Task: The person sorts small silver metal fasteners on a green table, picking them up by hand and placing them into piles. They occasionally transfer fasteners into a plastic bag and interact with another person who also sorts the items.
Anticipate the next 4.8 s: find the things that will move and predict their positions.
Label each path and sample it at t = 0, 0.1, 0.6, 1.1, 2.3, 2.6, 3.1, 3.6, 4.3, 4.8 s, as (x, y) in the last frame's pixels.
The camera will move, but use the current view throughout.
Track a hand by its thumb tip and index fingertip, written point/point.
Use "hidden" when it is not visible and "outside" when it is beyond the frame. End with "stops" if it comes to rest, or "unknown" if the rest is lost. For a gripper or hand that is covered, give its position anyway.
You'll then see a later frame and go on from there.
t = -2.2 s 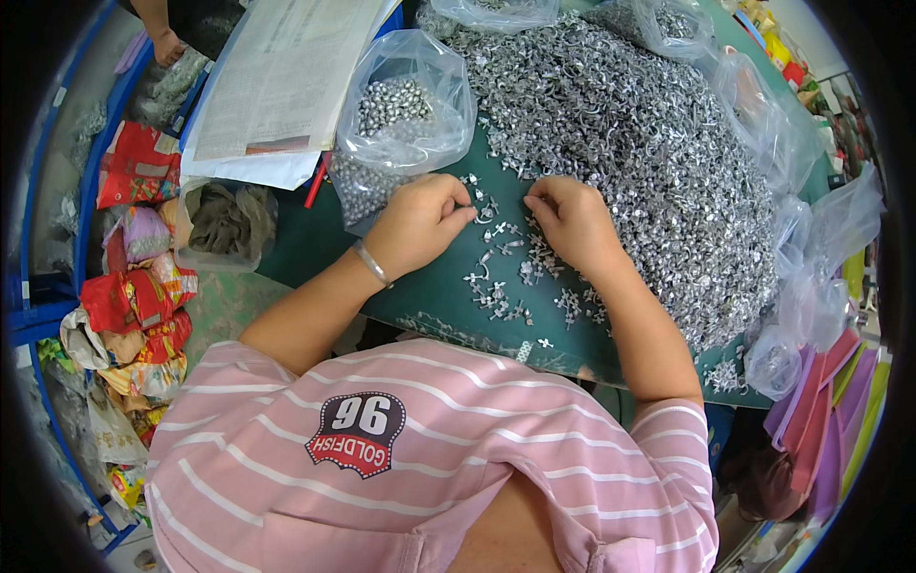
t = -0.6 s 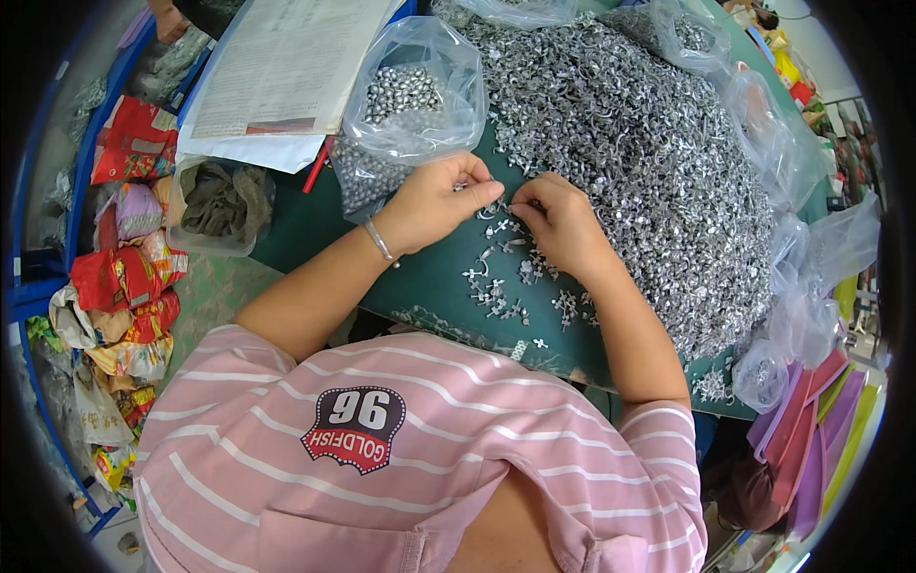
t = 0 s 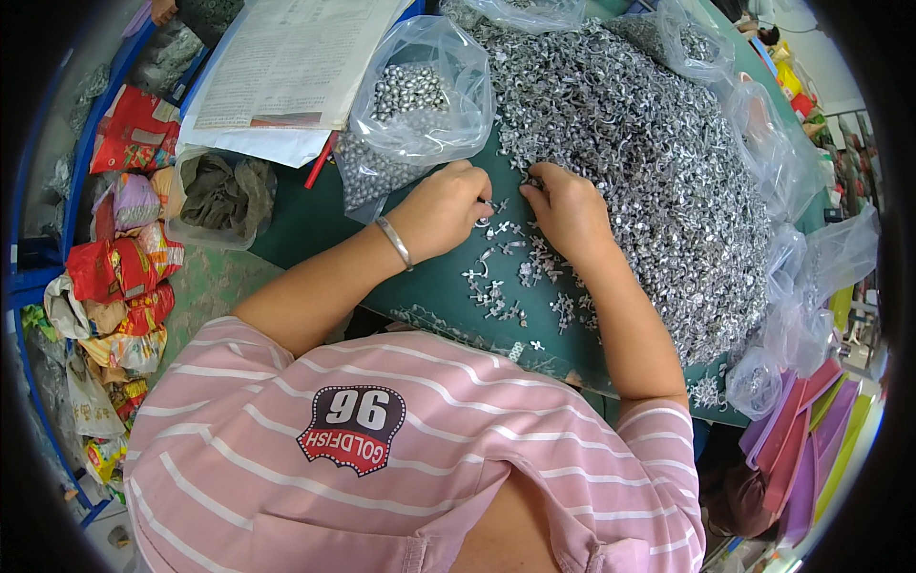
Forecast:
handful of small silver metal fasteners: hidden hidden hidden (456, 212) (537, 215) (558, 214) hidden hidden hidden hidden
left hand: (489, 204)/(484, 194) (484, 196)/(480, 196) (480, 221)/(479, 213) (486, 198)/(484, 195) (554, 211)/(571, 205) (498, 167)/(537, 161) (516, 185)/(544, 198) (512, 184)/(534, 195) (525, 184)/(546, 195) (560, 162)/(569, 157)
right hand: (529, 187)/(536, 176) (538, 196)/(541, 190) (543, 209)/(544, 202) (540, 198)/(540, 194) (559, 188)/(521, 180) (600, 186)/(562, 159) (527, 178)/(516, 166) (504, 186)/(494, 178) (500, 206)/(486, 193) (567, 172)/(531, 152)

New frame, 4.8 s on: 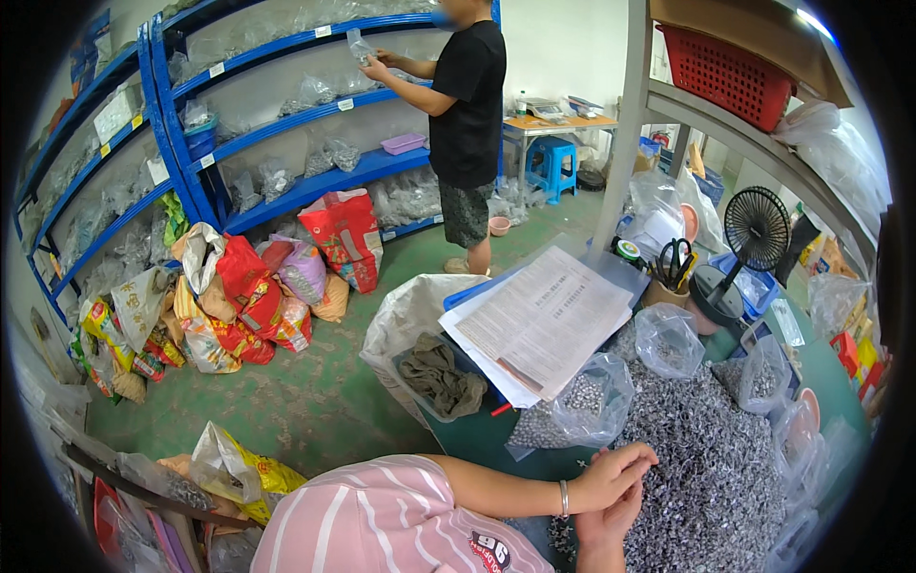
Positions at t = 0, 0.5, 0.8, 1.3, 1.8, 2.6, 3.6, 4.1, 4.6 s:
handful of small silver metal fasteners: hidden hidden hidden (657, 494) (773, 390) hidden hidden hidden hidden
left hand: (644, 462)/(650, 461) (640, 495)/(652, 495) (644, 493)/(656, 482) (605, 472)/(613, 465) (602, 469)/(610, 463) (591, 478)/(595, 469) (567, 480)/(575, 475) (577, 495)/(585, 495) (561, 513)/(567, 509)
right hand: (645, 471)/(630, 453) (637, 471)/(619, 454) (644, 481)/(631, 455) (681, 468)/(673, 458) (798, 370)/(797, 365) (616, 496)/(616, 482) (627, 514)/(625, 509) (611, 538)/(615, 533) (589, 540)/(595, 533)

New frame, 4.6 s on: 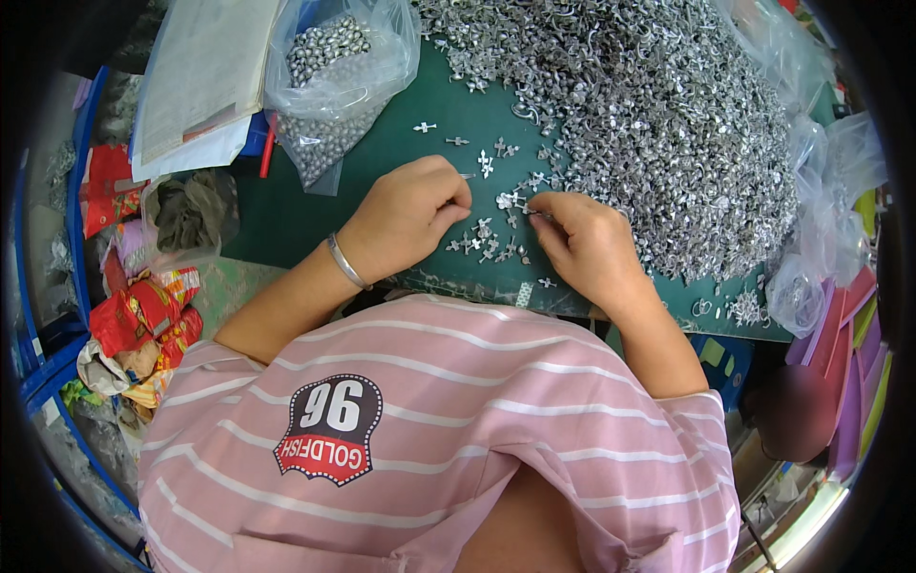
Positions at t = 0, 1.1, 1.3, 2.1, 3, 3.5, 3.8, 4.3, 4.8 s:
bunch of curved silver metal scraps: hidden hidden hidden hidden (563, 244) (615, 233) (642, 227) hidden hidden
left hand: (461, 210)/(462, 201) (497, 214)/(506, 198) (511, 228)/(518, 218) (528, 225)/(530, 220) (558, 227)/(588, 190) (581, 234)/(581, 230) (567, 231)/(572, 228) (588, 224)/(611, 197) (492, 204)/(497, 196)
right hand: (533, 221)/(534, 206) (598, 200)/(601, 187) (594, 194)/(596, 185) (615, 194)/(615, 193) (599, 192)/(551, 213) (619, 222)/(620, 217) (630, 220)/(627, 208) (629, 207)/(607, 217) (687, 211)/(686, 196)

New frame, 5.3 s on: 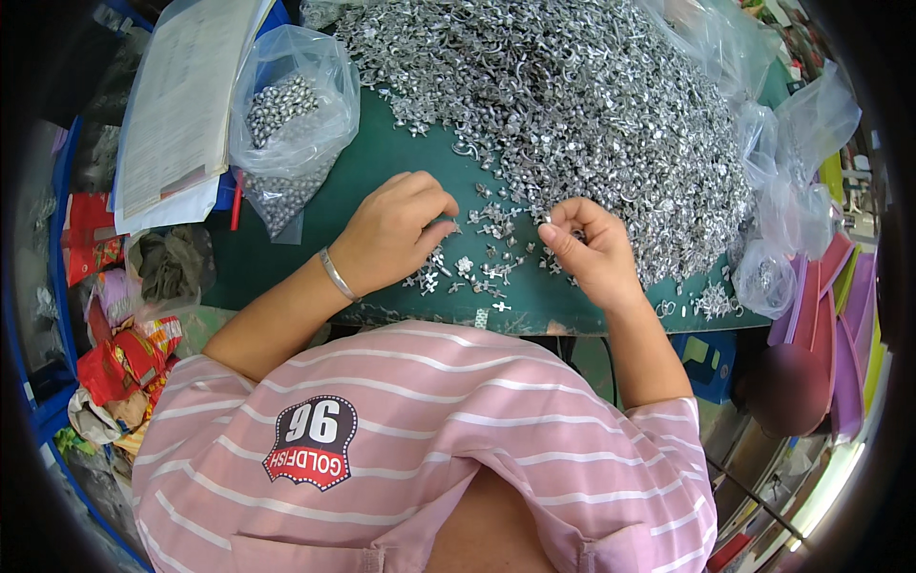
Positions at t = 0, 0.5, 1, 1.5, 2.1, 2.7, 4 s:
left hand: (445, 229)/(449, 216) (460, 163)/(457, 160) (456, 167)/(450, 165) (476, 203)/(482, 184) (443, 173)/(447, 165) (436, 180)/(439, 175) (428, 185)/(432, 177)
right hand: (545, 229)/(548, 228) (487, 159)/(494, 157) (480, 165)/(485, 161) (497, 168)/(475, 186) (608, 434)/(618, 436) (582, 440)/(594, 446) (565, 425)/(568, 446)

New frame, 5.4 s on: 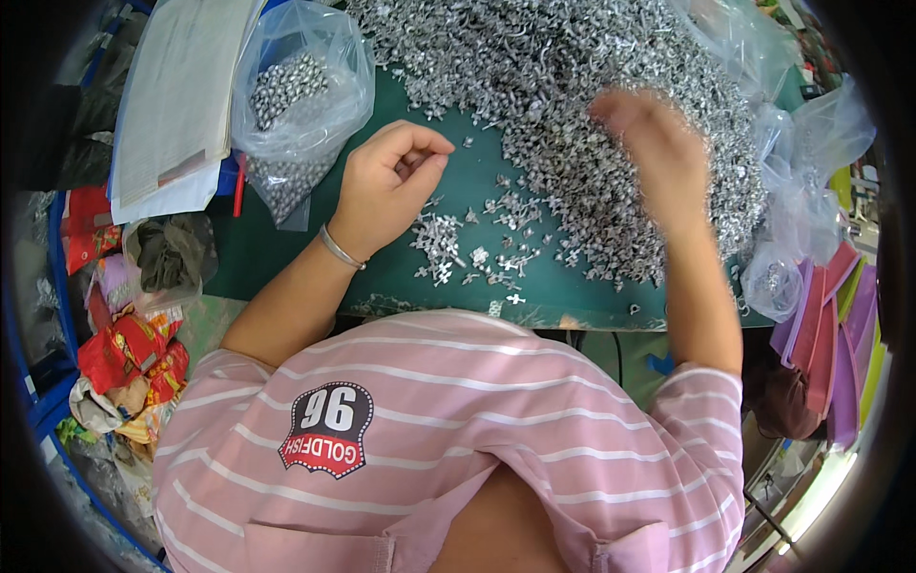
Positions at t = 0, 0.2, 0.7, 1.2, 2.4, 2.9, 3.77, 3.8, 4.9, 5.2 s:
handful of small silver metal fasteners: hidden hidden hidden hidden hidden (505, 229) (451, 220) (446, 219) (455, 172) (457, 160)
left hand: (437, 160)/(443, 151) (442, 171)/(447, 163) (490, 240)/(497, 231) (518, 242)/(522, 240) (510, 227)/(505, 222) (496, 199)/(513, 205) (474, 187)/(472, 192) (473, 197)/(470, 199) (498, 181)/(494, 170) (489, 148)/(489, 141)
right hand: (629, 110)/(615, 96) (557, 247)/(544, 233) (568, 240)/(565, 229) (586, 236)/(582, 230) (545, 208)/(543, 201) (539, 212)/(536, 198) (568, 206)/(562, 206) (556, 215)/(552, 212) (519, 192)/(519, 187) (559, 170)/(549, 167)

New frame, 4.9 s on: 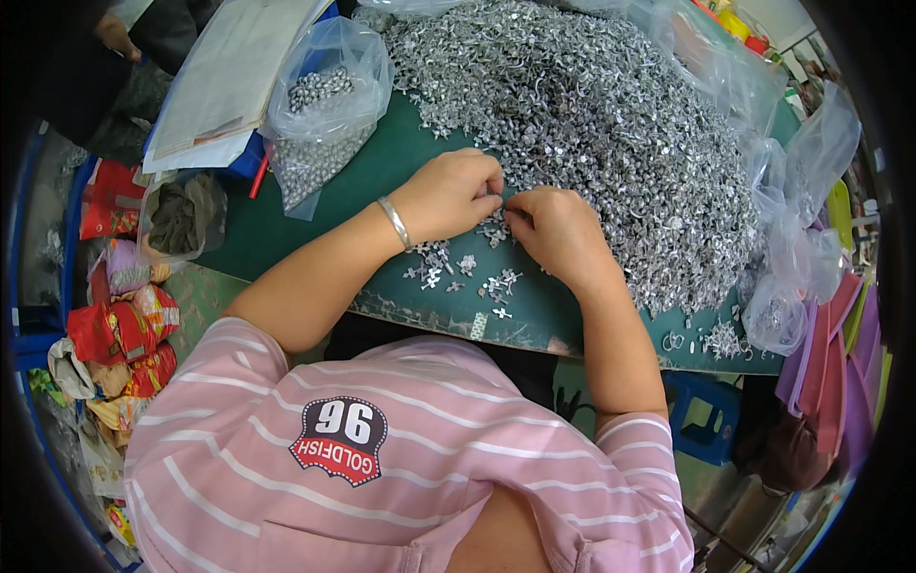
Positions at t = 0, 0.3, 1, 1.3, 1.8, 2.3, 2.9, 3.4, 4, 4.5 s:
handful of small silver metal fasteners: (454, 182) (457, 173) hidden hidden hidden hidden hidden hidden hidden (467, 155)
left hand: (495, 202)/(492, 193) (487, 164)/(488, 159) (499, 179)/(492, 172) (497, 158)/(488, 159) (512, 160)/(502, 159) (500, 158)/(498, 157) (502, 171)/(499, 168) (484, 180)/(493, 171) (501, 172)/(502, 163) (501, 139)/(493, 146)
right hand: (514, 215)/(515, 211) (551, 188)/(542, 185) (537, 177)/(534, 173) (514, 202)/(517, 198) (528, 192)/(524, 190) (522, 202)/(524, 199) (541, 189)/(541, 198) (537, 217)/(538, 219) (531, 209)/(532, 214) (539, 196)/(533, 201)

